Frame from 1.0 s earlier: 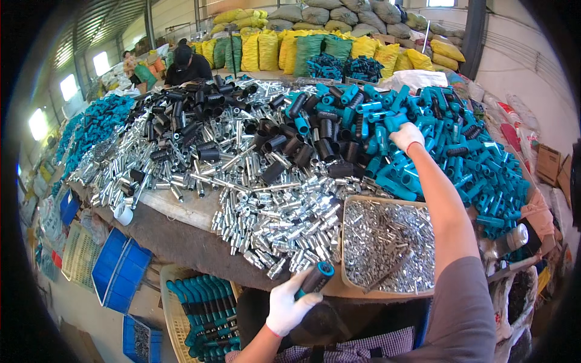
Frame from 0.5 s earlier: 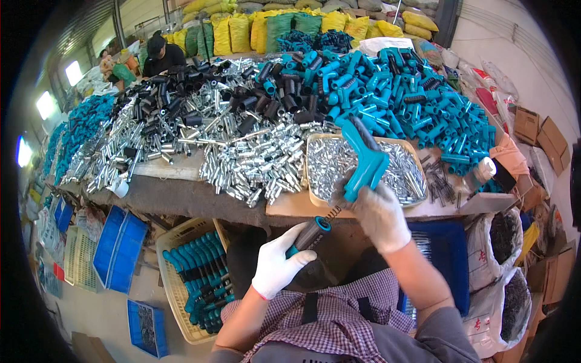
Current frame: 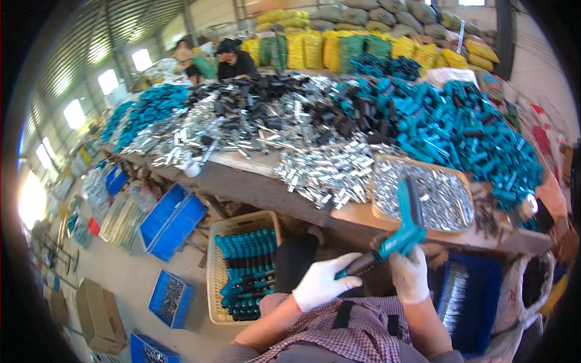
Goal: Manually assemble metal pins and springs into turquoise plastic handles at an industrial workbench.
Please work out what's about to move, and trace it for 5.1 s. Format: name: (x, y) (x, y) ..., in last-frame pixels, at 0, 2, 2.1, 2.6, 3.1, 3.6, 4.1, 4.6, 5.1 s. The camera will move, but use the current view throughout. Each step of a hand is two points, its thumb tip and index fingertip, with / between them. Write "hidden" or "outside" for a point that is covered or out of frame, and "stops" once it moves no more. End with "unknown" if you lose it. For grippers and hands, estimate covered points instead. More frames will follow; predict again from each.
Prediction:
black and turquoise grip barrel with metal tube: (360, 264) (332, 288) (341, 302) (323, 289) (310, 274) (333, 295) (355, 280) (366, 275) (371, 290)
turquoise pistol-shaped plastic handle: (410, 225) (386, 275) (390, 296) (358, 282) (346, 255) (371, 295) (367, 310) (401, 281) (412, 289)
short silver metal nozzle: hidden hidden hidden hidden hidden hidden (289, 180) (320, 248) (326, 271)
left hand: (364, 284)/(355, 255) (320, 297)/(322, 285) (330, 310)/(332, 296) (318, 302)/(314, 291) (318, 287)/(307, 278) (317, 294)/(318, 287) (293, 192)/(290, 179) (321, 252)/(322, 240) (330, 278)/(333, 268)
right hand: (390, 256)/(384, 241) (413, 254)/(390, 238) (412, 247)/(394, 236) (373, 277)/(365, 264) (377, 267)/(369, 251) (370, 265)/(369, 269) (347, 286)/(341, 276) (353, 279)/(352, 253) (354, 292)/(354, 272)

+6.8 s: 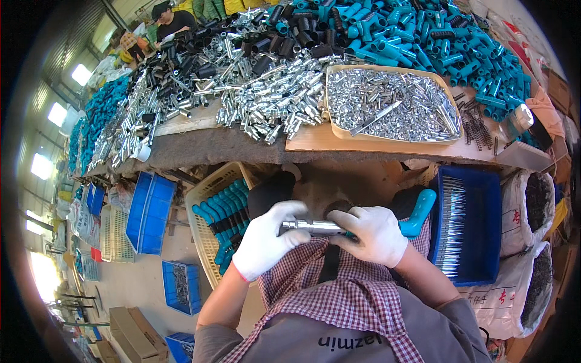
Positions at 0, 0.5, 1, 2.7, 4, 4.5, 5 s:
black and turquoise grip barrel with metal tube: (361, 232) (362, 225) (369, 233) (339, 223) hidden (201, 203) (230, 228)
turquoise pistol-shaped plastic handle: (418, 216) (424, 209) (416, 213) (348, 216) hidden (179, 225) (212, 236)
short silver metal nozzle: (292, 225) (296, 222) (321, 234) hidden hidden (229, 178) (261, 217)
left hand: (312, 236)/(310, 217) (311, 236)/(307, 216) (312, 250)/(322, 236) (336, 237)/(333, 217) (345, 214)/(341, 209) (194, 231)/(176, 221) (208, 236)/(205, 237)
right hand: (336, 242)/(336, 219) (336, 240)/(339, 217) (348, 247)/(342, 227) (345, 225)/(341, 227) (337, 192)/(337, 188) (391, 194)/(383, 194) (369, 210)/(362, 210)

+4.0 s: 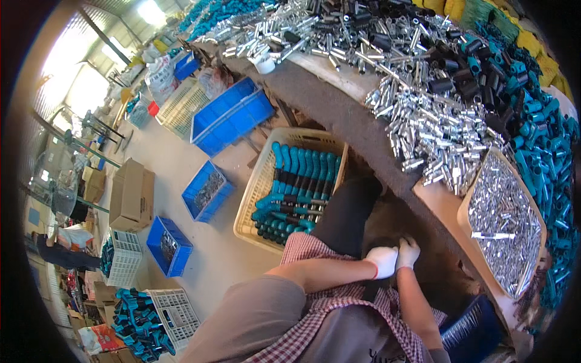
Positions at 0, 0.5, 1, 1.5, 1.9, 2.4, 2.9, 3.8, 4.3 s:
black and turquoise grip barrel with metal tube: hidden (298, 161) (293, 185) (309, 203) (303, 200) hidden hidden hidden hidden
turquoise pistol-shaped plastic handle: hidden (259, 163) (272, 178) (279, 192) (265, 193) hidden hidden hidden hidden
short silver metal nozzle: hidden (343, 162) (326, 199) hidden hidden hidden hidden hidden hidden
thin silver metal rod: hidden hidden hidden hidden hidden hidden hidden (444, 178) (451, 198)
left hand: (394, 263)/(394, 255) (270, 180)/(259, 155) (269, 176)/(265, 174) (310, 203)/(303, 188) (297, 199)/(294, 190) (366, 82)/(364, 77) (374, 59)/(359, 56) (428, 79)/(421, 80) (464, 138)/(470, 127)
right hand: (403, 238)/(405, 234) (435, 277)/(429, 269) (411, 274)/(406, 269) (395, 277)/(395, 275) (406, 262)/(400, 253) (449, 109)/(450, 107) (440, 115)/(442, 104) (445, 182)/(443, 167) (446, 219)/(444, 202)

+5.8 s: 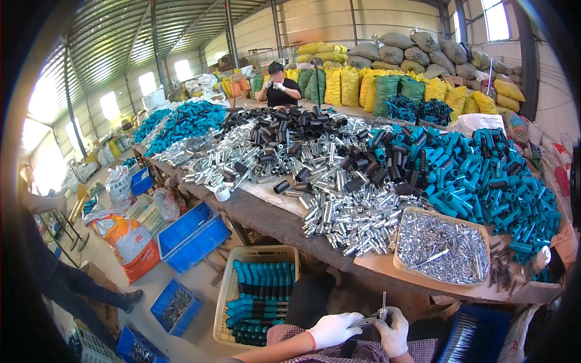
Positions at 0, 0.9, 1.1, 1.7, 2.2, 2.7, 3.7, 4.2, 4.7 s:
thin silver metal rod: (384, 305) (397, 306) (397, 305) (386, 306) (360, 325) (362, 307) (371, 341) (357, 329) (360, 327)
silver metal sleeve tube: (365, 321) (368, 315) (372, 314) (374, 316) (354, 314) (366, 306) (379, 343) (370, 330) (371, 325)
metal pin with spring: hidden hidden hidden hidden hidden hidden hidden (456, 346) (456, 331)
left hand: (361, 331)/(363, 318) (359, 317)/(360, 310) (365, 319)/(366, 303) (369, 333)/(366, 320) (357, 324)/(363, 306) (353, 291)/(352, 271) (371, 349)/(380, 337) (366, 337)/(368, 323) (366, 338)/(370, 322)
right hand: (377, 323)/(382, 315) (382, 323)/(384, 315) (382, 320)/(380, 309) (377, 323)/(375, 309) (452, 236)/(460, 229) (382, 332)/(376, 324) (405, 351)/(411, 335) (452, 354)/(452, 347) (450, 333)/(451, 327)

